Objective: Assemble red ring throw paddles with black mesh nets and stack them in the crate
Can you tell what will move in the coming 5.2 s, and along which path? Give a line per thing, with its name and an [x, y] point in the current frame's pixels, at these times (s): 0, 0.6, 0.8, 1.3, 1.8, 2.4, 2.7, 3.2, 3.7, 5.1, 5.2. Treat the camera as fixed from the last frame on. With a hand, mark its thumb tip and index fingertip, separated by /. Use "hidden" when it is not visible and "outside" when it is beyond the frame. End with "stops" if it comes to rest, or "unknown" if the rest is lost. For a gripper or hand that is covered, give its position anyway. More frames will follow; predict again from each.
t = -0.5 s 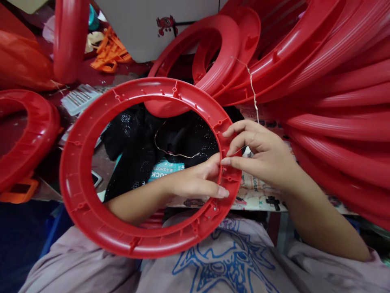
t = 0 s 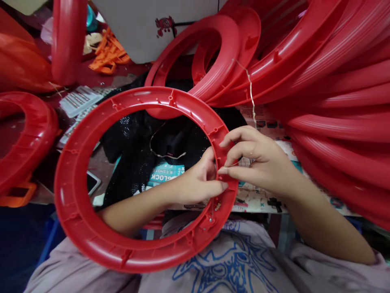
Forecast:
red plastic ring half: [146, 177] [144, 170] [147, 172] [155, 180] [152, 179] [141, 174] [146, 174] [143, 188] [144, 177] [151, 190] [151, 190]
thin copper LED wire: [254, 114] [243, 116] [239, 117] [237, 122] [236, 125] [225, 126] [222, 130] [228, 123] [223, 130] [240, 120] [240, 120]
left hand: [234, 189]/[235, 150] [228, 189]/[236, 154] [227, 194]/[238, 161] [234, 178]/[232, 158] [230, 187]/[232, 151] [223, 186]/[230, 159] [226, 197]/[238, 162] [231, 173]/[228, 153] [224, 191]/[237, 158] [240, 182]/[237, 162] [239, 181]/[235, 164]
right hand: [221, 168]/[229, 170] [229, 160]/[230, 161] [227, 156]/[228, 159] [223, 157]/[225, 159] [227, 167]/[228, 173] [227, 166]/[222, 169] [222, 164]/[223, 166] [223, 158]/[222, 162] [222, 157]/[222, 158] [229, 162]/[231, 166] [229, 164]/[230, 167]

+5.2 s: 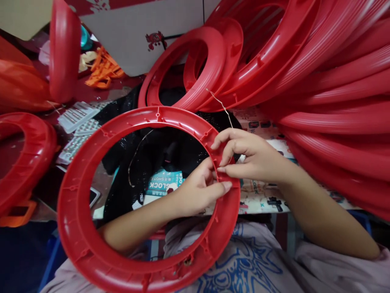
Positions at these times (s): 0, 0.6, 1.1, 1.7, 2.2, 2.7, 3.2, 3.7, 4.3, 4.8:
red plastic ring half: [149, 199] [145, 188] [149, 191] [148, 191] [151, 190] [144, 187] [140, 188] [144, 189] [143, 196] [139, 189]
thin copper LED wire: [232, 125] [227, 132] [230, 134] [232, 130] [259, 119] [256, 110] [253, 113] [269, 115] [222, 118] [228, 122]
left hand: [236, 184]/[231, 167] [226, 194]/[235, 170] [229, 202]/[239, 178] [230, 200]/[235, 177] [231, 200]/[238, 172] [226, 192]/[230, 176] [224, 191]/[230, 172] [227, 196]/[233, 172] [229, 184]/[226, 166] unknown
right hand: [224, 168]/[226, 171] [221, 165]/[223, 167] [224, 169]/[224, 172] [225, 159]/[228, 163] [220, 160]/[230, 165] [220, 155]/[223, 161] [226, 165]/[222, 169] [227, 166]/[226, 173] [227, 169]/[221, 173] [214, 170]/[214, 168]

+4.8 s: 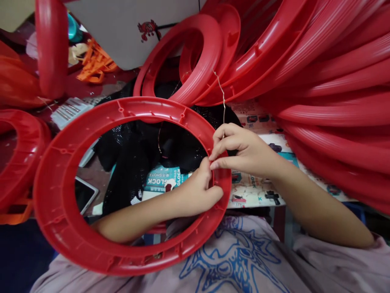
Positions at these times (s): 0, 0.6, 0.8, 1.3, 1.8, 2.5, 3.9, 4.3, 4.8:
red plastic ring half: [133, 186] [140, 197] [139, 201] [142, 194] [144, 198] [145, 198] [154, 199] [154, 196] [147, 197]
thin copper LED wire: [224, 116] [226, 115] [215, 121] [218, 128] [225, 119] [222, 118] [227, 135] [235, 126] [226, 125]
right hand: [210, 165]/[210, 163] [211, 160]/[214, 162] [210, 162]/[211, 158] [218, 163]/[218, 166] [216, 161]/[217, 166] [214, 172]/[216, 174] [219, 172]/[217, 181] [223, 173]/[228, 183] [219, 171]/[219, 176]

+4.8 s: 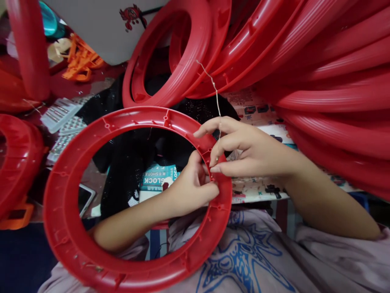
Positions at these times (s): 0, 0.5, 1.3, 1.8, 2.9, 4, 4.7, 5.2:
red plastic ring half: [138, 199] [139, 198] [132, 192] [141, 195] [136, 194] [134, 201] [142, 202] [135, 205]
thin copper LED wire: [220, 118] [222, 122] [207, 130] [216, 130] [208, 131] [207, 123] [211, 122] [212, 121]
left hand: [222, 187]/[215, 154] [221, 206]/[226, 166] [218, 197]/[226, 160] [221, 215]/[231, 181] [220, 190]/[224, 166] [218, 185]/[217, 159] [221, 207]/[227, 171] [218, 175]/[213, 155]
right hand: [214, 167]/[214, 172] [210, 169]/[212, 167] [208, 166]/[208, 165] [215, 172]/[219, 173] [208, 168]/[209, 169] [208, 171]/[207, 170] [210, 165]/[215, 166] [209, 163]/[208, 164]

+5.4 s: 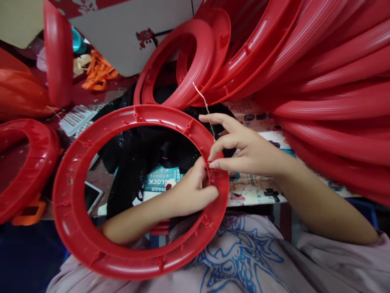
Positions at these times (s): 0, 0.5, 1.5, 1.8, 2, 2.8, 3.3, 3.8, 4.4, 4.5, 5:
red plastic ring half: [141, 192] [145, 191] [143, 191] [143, 191] [143, 192] [139, 196] [138, 196] stops
thin copper LED wire: [211, 126] [216, 131] [211, 116] [225, 103] [233, 111] [226, 117] [220, 123] [247, 107] [163, 136] [209, 172] [232, 112]
left hand: [214, 188]/[220, 161] [217, 201]/[227, 166] [217, 200]/[228, 168] [215, 200]/[225, 172] [217, 200]/[225, 170] [217, 201]/[226, 175] [216, 200]/[226, 175] [216, 198]/[221, 174] [216, 199]/[223, 173] [216, 197]/[222, 174] [214, 200]/[227, 167]
right hand: [210, 165]/[209, 166] [214, 166]/[214, 171] [213, 171]/[214, 178] [213, 173]/[210, 176] [215, 169]/[216, 166] [213, 171]/[213, 176] [215, 175]/[216, 182] [214, 175]/[208, 178] [214, 179]/[208, 183] [211, 171]/[209, 176] [212, 167]/[212, 172]

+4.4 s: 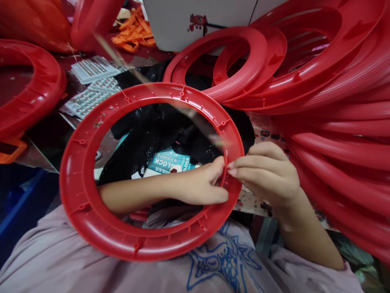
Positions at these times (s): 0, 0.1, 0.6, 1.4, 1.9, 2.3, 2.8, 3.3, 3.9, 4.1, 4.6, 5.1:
red plastic ring half: [152, 171] [150, 171] [155, 171] [165, 170] [170, 175] [180, 181] [168, 180] [171, 176] [165, 173] [162, 170] [172, 173] [164, 172]
thin copper LED wire: [195, 120] [227, 168] [269, 122] [256, 119] [243, 128] [259, 124] [250, 118] [268, 103] [255, 109] [240, 124] [250, 126] [225, 140]
left hand: [225, 196]/[235, 174] [223, 194]/[233, 174] [223, 196]/[239, 170] [227, 199]/[241, 172] [225, 208]/[246, 175] [237, 221]/[247, 189] [234, 179]/[235, 164] [233, 193]/[238, 177] [235, 179]/[234, 157] [225, 189]/[230, 167] [246, 190]/[243, 166] [223, 182]/[232, 164]
right hand: [236, 176]/[230, 178] [235, 168]/[233, 172] [235, 165]/[236, 170] [234, 160]/[235, 156] [233, 155]/[236, 153] [235, 156]/[238, 152] [231, 150]/[232, 149] [234, 156]/[236, 157] [237, 157]/[235, 158] [235, 160]/[233, 162] [236, 158]/[237, 161] [230, 162]/[229, 164]

